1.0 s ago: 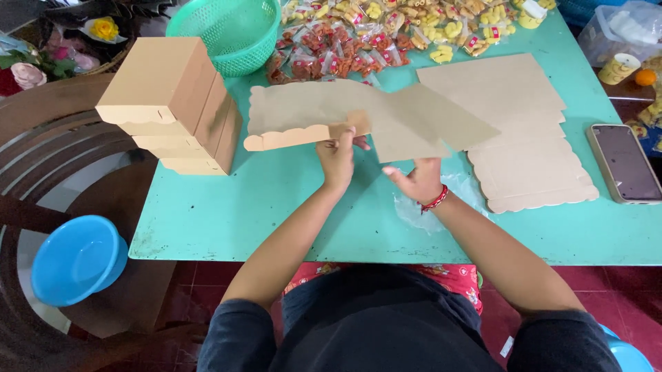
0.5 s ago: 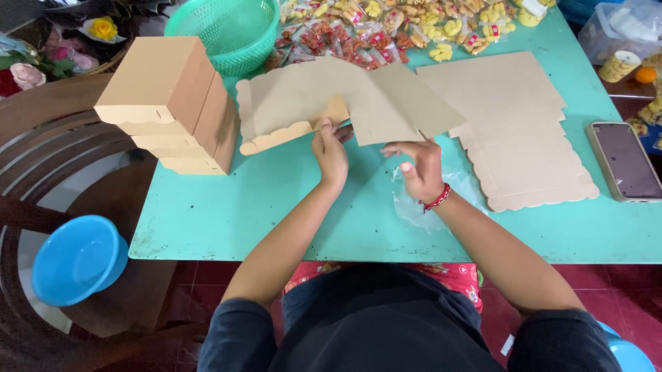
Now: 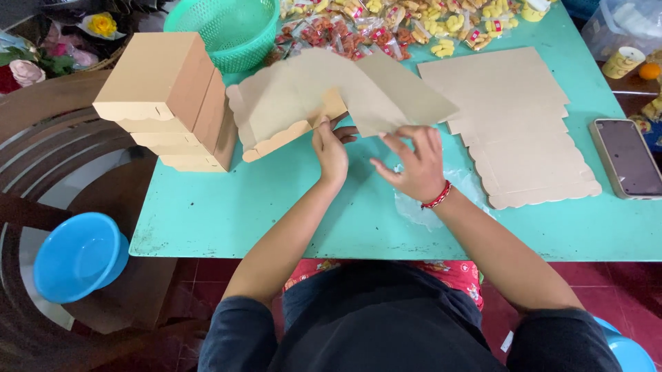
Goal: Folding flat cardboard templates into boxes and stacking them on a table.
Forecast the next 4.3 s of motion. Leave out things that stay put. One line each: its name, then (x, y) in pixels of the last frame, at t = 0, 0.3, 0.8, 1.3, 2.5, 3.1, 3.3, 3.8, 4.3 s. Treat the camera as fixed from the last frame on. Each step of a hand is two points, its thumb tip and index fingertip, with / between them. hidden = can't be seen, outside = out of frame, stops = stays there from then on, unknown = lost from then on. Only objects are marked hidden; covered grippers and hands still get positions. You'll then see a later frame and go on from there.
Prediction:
partly folded brown cardboard box template: (333, 91) (331, 91) (332, 104) (326, 106) (357, 94) (338, 87) (326, 92) (320, 97) (354, 93)
left hand: (325, 118)/(341, 115) (326, 118)/(344, 116) (362, 140)/(366, 109) (360, 98)/(358, 114) (393, 157)/(388, 149) (362, 130)/(365, 127) (350, 129)/(352, 123) (342, 124)/(342, 117) (361, 128)/(356, 124)
right hand: (374, 155)/(380, 133) (398, 135)/(390, 132) (394, 141)/(387, 141) (393, 156)/(372, 139) (394, 152)/(390, 146) (366, 184)/(368, 183) (359, 179)/(360, 176) (364, 154)/(364, 128) (378, 146)/(379, 144)

